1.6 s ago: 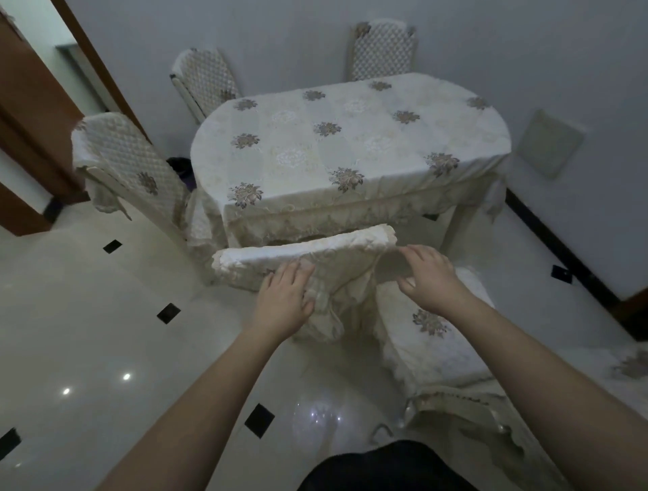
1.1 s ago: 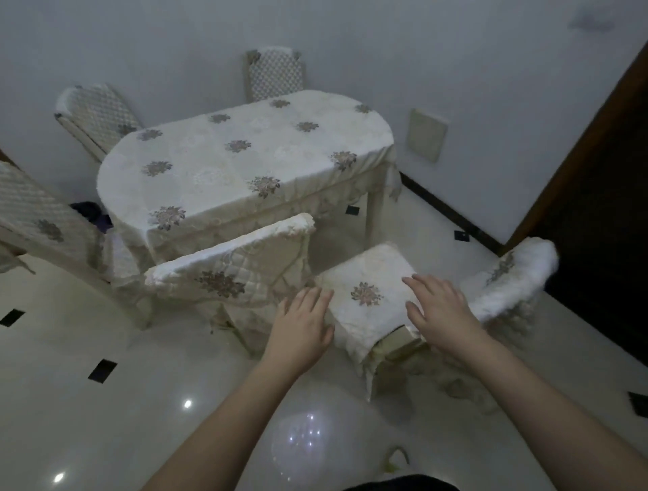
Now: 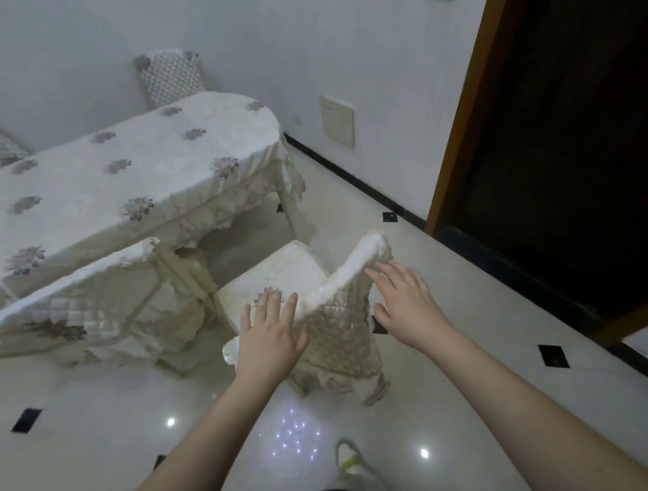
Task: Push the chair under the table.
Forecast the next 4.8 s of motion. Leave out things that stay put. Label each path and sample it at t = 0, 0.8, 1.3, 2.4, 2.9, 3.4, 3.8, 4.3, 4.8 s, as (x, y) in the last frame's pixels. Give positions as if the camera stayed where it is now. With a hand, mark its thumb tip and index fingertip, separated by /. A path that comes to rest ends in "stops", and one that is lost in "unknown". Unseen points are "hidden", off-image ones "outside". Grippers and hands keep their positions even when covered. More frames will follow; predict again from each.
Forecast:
dining chair with white quilted cover: (329, 324) (320, 306) (326, 290) (260, 232) (260, 205) stops
left hand: (300, 329)/(288, 302) (295, 342)/(285, 321) (290, 321)/(282, 320) (231, 240)/(222, 235) (234, 215)/(227, 217) (226, 212)/(220, 211) stops
right hand: (377, 298)/(369, 263) (353, 286)/(343, 260) (351, 267)/(349, 258) (284, 211)/(285, 201) (281, 188)/(281, 181) (271, 186)/(268, 182) stops

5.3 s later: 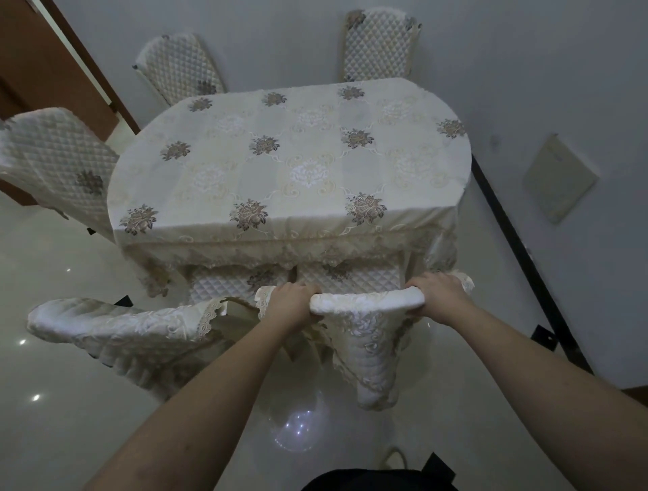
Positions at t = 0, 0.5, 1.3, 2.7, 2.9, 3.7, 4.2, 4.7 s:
dining chair with white quilted cover: (364, 332) (367, 338) (360, 352) (360, 352) (360, 352) hidden hidden hidden
left hand: (322, 313)/(319, 294) (320, 318)/(316, 293) (301, 376)/(300, 336) outside outside outside outside outside
right hand: (403, 312)/(403, 290) (408, 314)/(414, 285) (377, 378)/(396, 326) outside outside outside outside outside

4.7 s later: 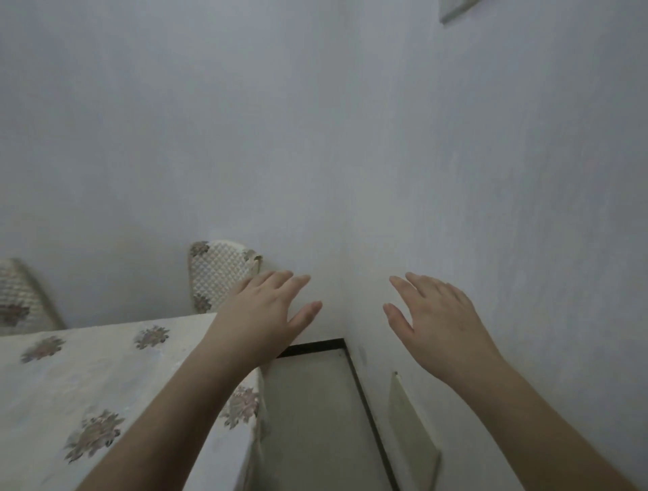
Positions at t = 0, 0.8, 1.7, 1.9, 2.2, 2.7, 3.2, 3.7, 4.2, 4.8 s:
dining chair with white quilted cover: (218, 278) (218, 278) (218, 278) (218, 278) (218, 278) (218, 278) (218, 278) (225, 267) (224, 268) (199, 277)
left hand: (321, 302)/(312, 268) (323, 206)/(314, 195) (265, 209)/(260, 205) (263, 212)/(259, 209) (254, 220)/(249, 216) (238, 225)/(234, 226) (229, 246)/(225, 238) (227, 249)/(222, 241) (227, 247)/(219, 244) (198, 252)/(184, 250)
right hand: (390, 302)/(391, 273) (352, 206)/(351, 201) (287, 211)/(289, 207) (282, 214)/(284, 213) (276, 211)/(276, 210) (254, 222)/(255, 219) (240, 241)/(242, 236) (239, 255)/(242, 243) (240, 256)/(242, 245) (217, 258)/(213, 248)

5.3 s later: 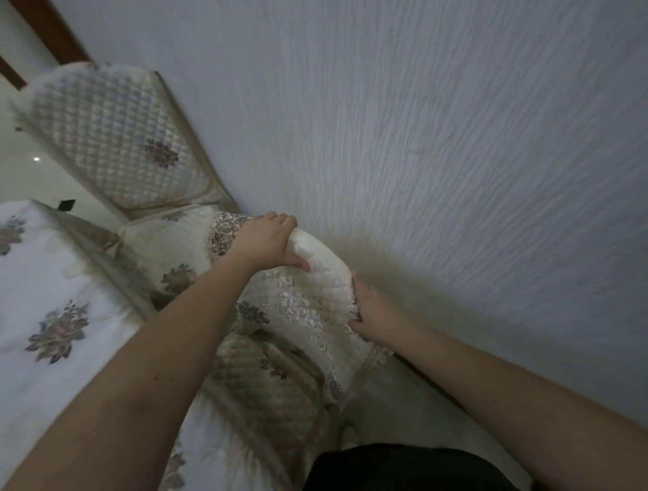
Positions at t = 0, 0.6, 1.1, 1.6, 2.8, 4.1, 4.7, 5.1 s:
dining chair with white quilted cover: (294, 314) (296, 311) (284, 297) (282, 300) (287, 298) (295, 297) (299, 310) (299, 310)
left hand: (310, 267)/(288, 230) (309, 261)/(288, 220) (362, 306)/(331, 296) (392, 326)/(357, 323) (398, 337)/(342, 311) (392, 344)/(352, 321) (327, 468)/(290, 443) outside
right hand: (346, 317)/(351, 269) (341, 313)/(350, 263) (332, 263)/(328, 242) (325, 280)/(321, 239) (328, 272)/(325, 232) (344, 299)/(342, 248) (380, 343)/(365, 318) (393, 426)/(370, 384)

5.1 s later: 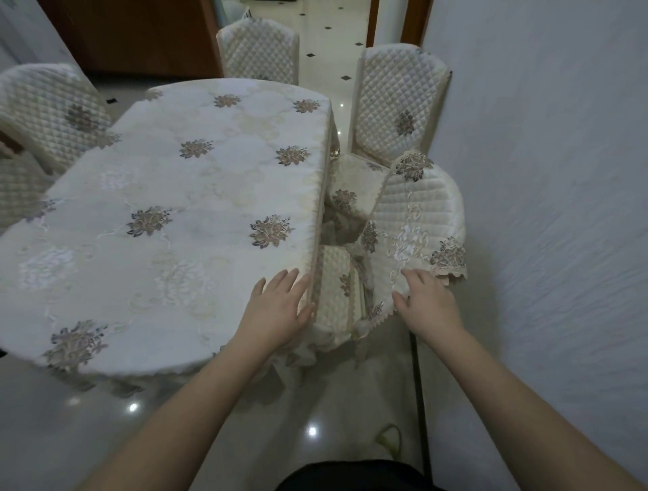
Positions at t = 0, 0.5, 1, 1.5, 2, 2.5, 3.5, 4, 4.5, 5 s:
dining chair with white quilted cover: (395, 243) (395, 243) (404, 238) (407, 238) (411, 235) (417, 233) (360, 266) hidden hidden hidden
left hand: (311, 302)/(307, 272) (312, 305)/(308, 273) (374, 289)/(365, 261) (380, 283)/(371, 255) (366, 290)/(355, 263) (360, 286)/(347, 259) (121, 393)/(98, 371) outside outside outside
right hand: (396, 292)/(404, 269) (410, 290)/(424, 265) (429, 270)/(445, 270) (426, 277)/(441, 281) (425, 277)/(442, 275) (430, 276)/(452, 274) (206, 327)/(203, 290) outside outside outside

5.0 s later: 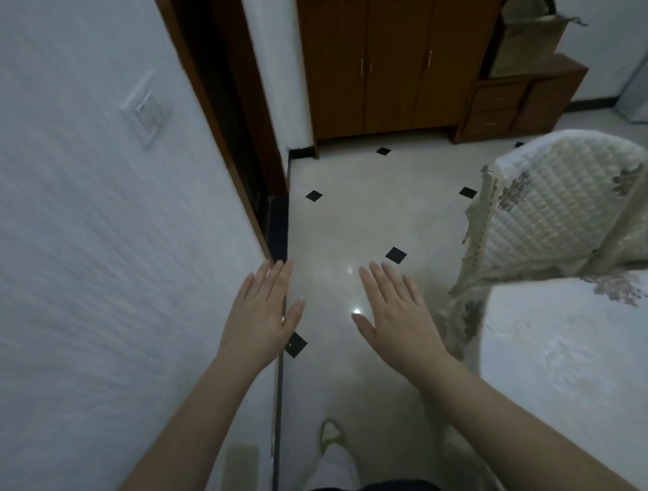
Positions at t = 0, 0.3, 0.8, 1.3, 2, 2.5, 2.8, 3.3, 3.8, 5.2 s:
left hand: (300, 300)/(286, 263) (305, 233)/(297, 204) (352, 159)/(350, 138) (377, 102)/(374, 86) (432, 22)/(435, 16) outside outside outside outside outside
right hand: (355, 311)/(366, 270) (354, 250)/(366, 219) (387, 175)/(399, 168) (402, 108)/(412, 112) (456, 41)/(464, 49) (550, 4)/(559, 16) outside/(603, 8) outside outside outside

